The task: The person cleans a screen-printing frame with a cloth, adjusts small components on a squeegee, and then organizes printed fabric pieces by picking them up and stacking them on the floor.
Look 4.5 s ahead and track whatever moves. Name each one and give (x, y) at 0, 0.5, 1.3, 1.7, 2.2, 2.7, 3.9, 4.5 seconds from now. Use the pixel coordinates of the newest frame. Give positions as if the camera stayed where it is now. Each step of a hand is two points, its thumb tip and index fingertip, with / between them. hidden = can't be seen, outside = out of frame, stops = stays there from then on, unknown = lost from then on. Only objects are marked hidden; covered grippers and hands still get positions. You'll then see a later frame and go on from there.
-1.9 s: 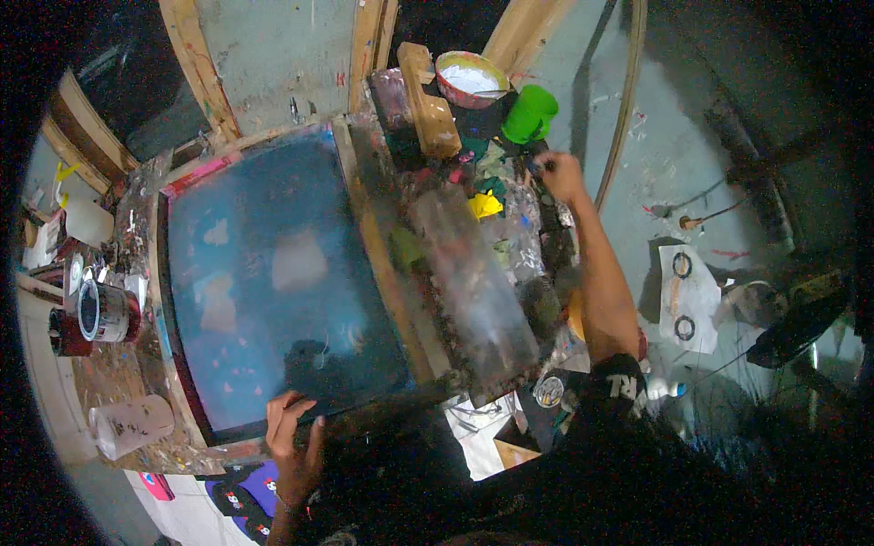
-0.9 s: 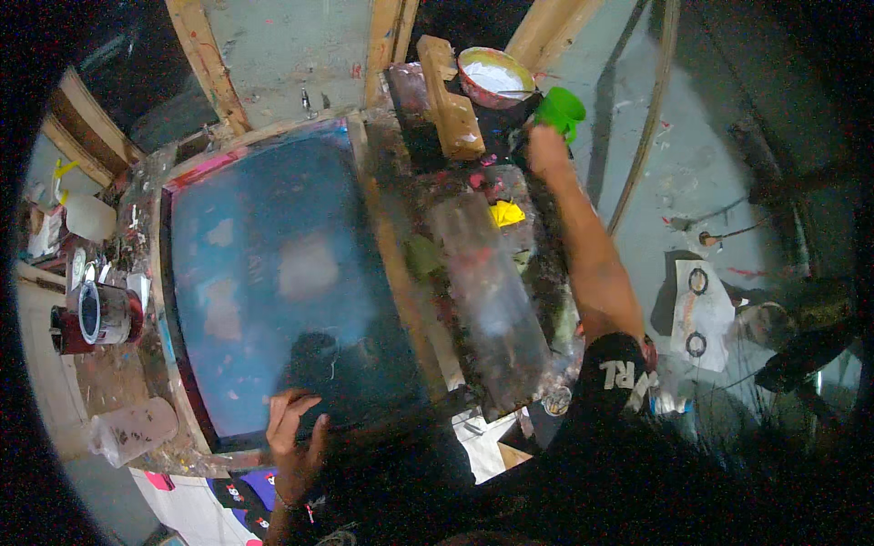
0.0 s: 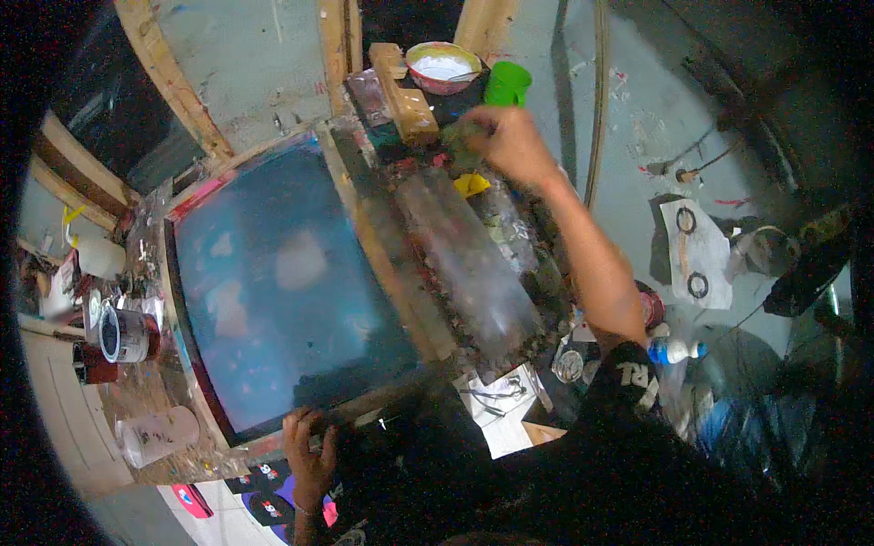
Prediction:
olive green cloth: (463, 143) (492, 142) stops
metal clamp wing screw: (279, 124) (279, 124) (279, 124) (276, 126) (296, 132) (289, 124) (289, 124) (304, 139)
left hand: (333, 431)/(320, 414) (347, 441)/(322, 414) (283, 386)/(259, 368) (280, 125)/(284, 114) (301, 126)/(293, 125) (219, 138)/(228, 129) (265, 121)/(255, 125) (300, 128)/(300, 139)
right hand: (465, 144)/(457, 129) (496, 227)/(486, 211) (382, 125)/(375, 119) (416, 165)/(398, 147) (550, 237)/(541, 229) (544, 271)/(530, 257) (523, 284)/(507, 272) (531, 320)/(521, 305)

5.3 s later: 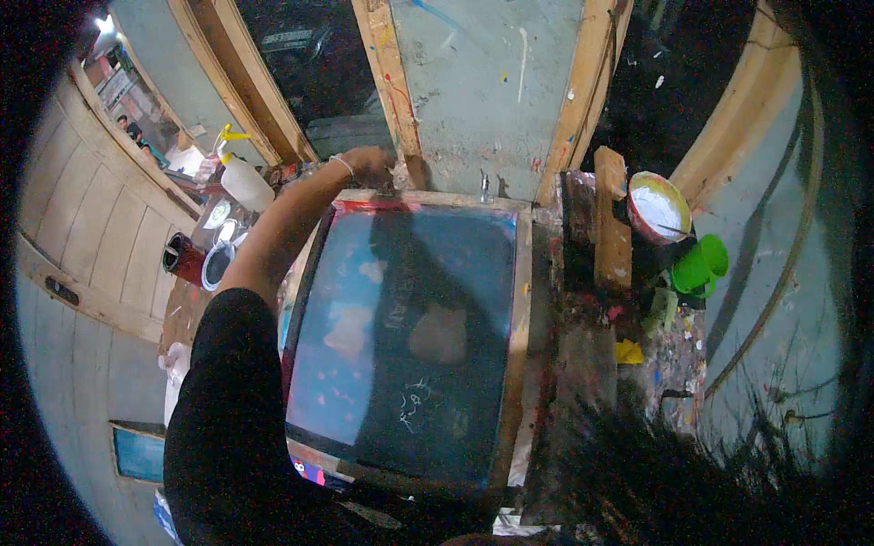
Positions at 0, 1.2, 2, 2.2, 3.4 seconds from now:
wooden screen-printing frame with blue mesh: (407, 334) (407, 334) (409, 328) (413, 332) (152, 434)
left hand: (394, 174)/(395, 169) (481, 176)/(476, 164) (315, 346)/(299, 339) (307, 364)/(295, 357) (142, 519)/(135, 518)
right hand: (622, 477)/(613, 459) (557, 472)/(581, 442) (520, 381)/(545, 365) (542, 372)/(566, 356) (370, 328)/(421, 209)

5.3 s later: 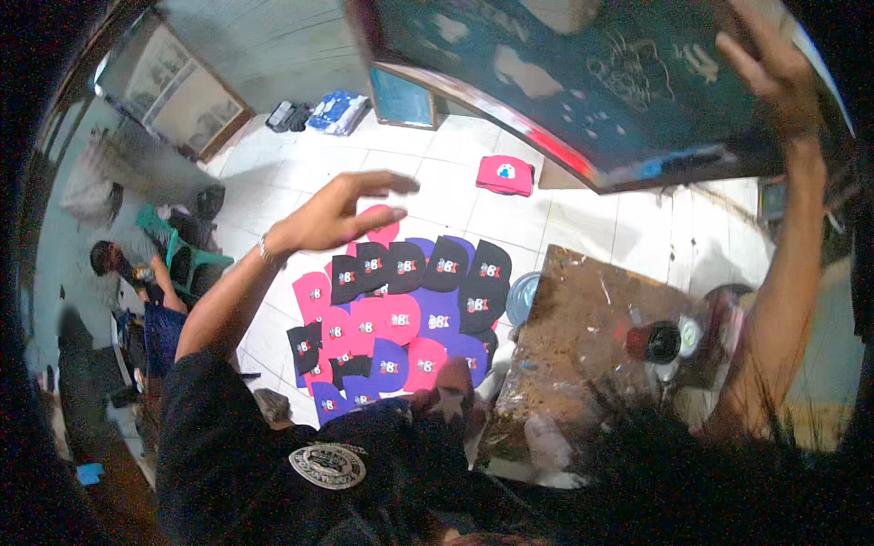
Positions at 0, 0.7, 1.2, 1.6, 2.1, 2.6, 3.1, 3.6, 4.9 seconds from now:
wooden screen-printing frame with blue mesh: (587, 75) (476, 87) outside (614, 70) (798, 149) (810, 219) (801, 257) (797, 273) hidden
left hand: (401, 211)/(410, 186) (424, 100)/(424, 82) (497, 126)/(518, 119) (542, 146)/(565, 145) (592, 196)/(608, 183) (629, 177)/(614, 173) (748, 185)/(742, 192) (822, 203)/(815, 214) unknown
right hand: (709, 30)/outside (524, 117)/(521, 105) (521, 112)/(526, 94) (689, 159)/(683, 195) (690, 265)/(696, 283) (705, 308)/(712, 326) (679, 323)/(681, 347) (675, 329)/(670, 357) (576, 197)/(563, 196)

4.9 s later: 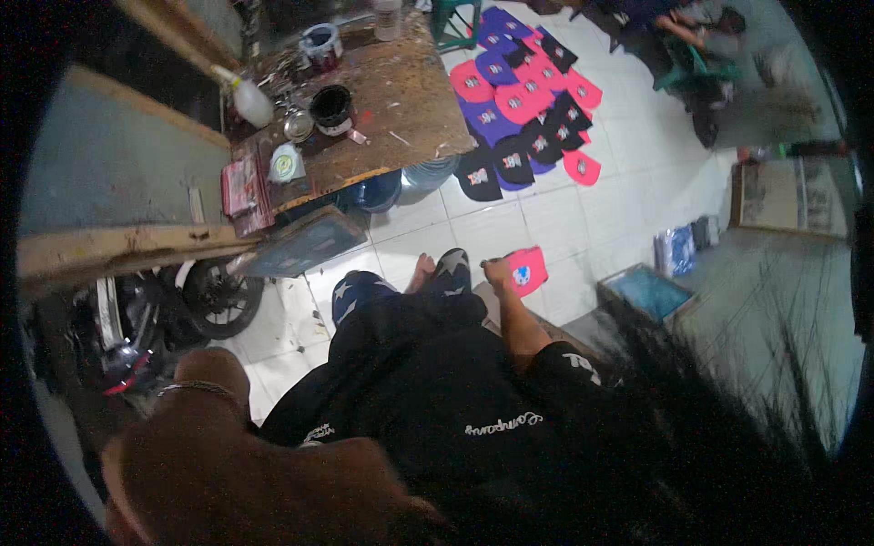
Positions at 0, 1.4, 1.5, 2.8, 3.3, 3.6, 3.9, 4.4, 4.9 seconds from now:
left hand: outside (768, 179)/(769, 183) (775, 178)/(778, 183) (712, 175)/(706, 180) (641, 140)/(632, 140) (603, 128)/(593, 125) (603, 126)/(593, 121) (600, 125)/(592, 122) (614, 118)/(608, 115)
right hand: (480, 267)/(487, 265) (583, 291)/(578, 291) (621, 274)/(617, 274) (698, 121)/(692, 128) (642, 114)/(640, 111) (600, 96)/(599, 87) (601, 97)/(600, 89) (597, 92)/(596, 90) (614, 108)/(610, 107)

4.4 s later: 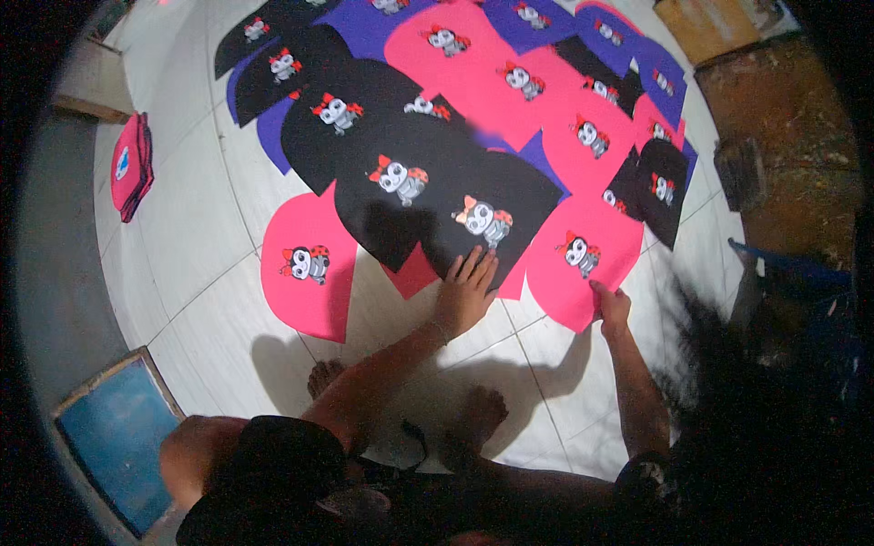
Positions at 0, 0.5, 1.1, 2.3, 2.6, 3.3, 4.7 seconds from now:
pink printed fabric piece: (584, 259) (582, 323) (597, 325) (597, 344) (585, 323) hidden hidden
black printed fabric piece: (485, 218) (528, 272) (546, 317) (551, 334) (530, 374) (528, 241) hidden
pink printed fabric piece: hidden (473, 215) (473, 215) (476, 216) (527, 293) (504, 299) hidden
black printed fabric piece: (393, 184) (393, 184) (393, 184) (393, 184) (393, 184) (428, 200) (506, 231)
pink printed fabric piece: hidden hidden hidden hidden (513, 319) (513, 319) (507, 380)
left hand: (497, 293)/(495, 261) (532, 331)/(534, 309) (536, 373)/(543, 356) (508, 291)/(512, 264) (514, 360)/(526, 343) (446, 259)/(441, 237) (352, 275)/(331, 247)
right hand: (598, 285)/(603, 284) (571, 345)/(571, 336) (558, 348)/(553, 346) (546, 366)/(554, 355) (538, 347)/(541, 339) (510, 328)/(515, 318) (503, 316)/(510, 307)

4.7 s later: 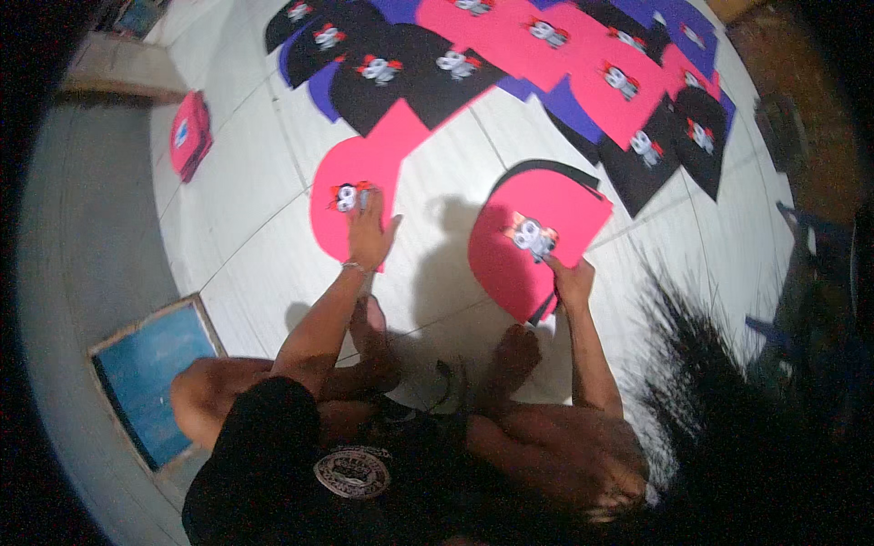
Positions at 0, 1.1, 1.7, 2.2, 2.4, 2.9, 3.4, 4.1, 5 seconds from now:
pink printed fabric piece: (352, 198) (538, 237) (540, 244) hidden hidden hidden hidden hidden hidden
black printed fabric piece: (453, 74) (453, 74) (474, 85) (543, 218) (534, 219) (533, 219) hidden hidden hidden
pink printed fabric piece: (399, 131) (403, 128) (405, 141) (469, 246) (466, 267) (464, 265) hidden hidden hidden
black printed fabric piece: (371, 79) (371, 79) (371, 79) (371, 79) (371, 79) (421, 95) (535, 219) (528, 233) (521, 227)
left hand: (401, 214)/(382, 186) (469, 137)/(457, 111) (466, 147)/(463, 140) (515, 284)/(523, 263) (436, 166)/(434, 146) (427, 147)/(422, 143) (515, 293)/(523, 272) (482, 222)/(502, 211) (488, 191)/(494, 184)
right hand: (550, 259)/(557, 251) (547, 263)/(555, 245) (548, 267)/(554, 252) (541, 260)/(551, 245) (536, 257)/(549, 239) (537, 262)/(549, 241) (535, 255)/(550, 234) (555, 212)/(557, 186) (566, 217)/(569, 194)

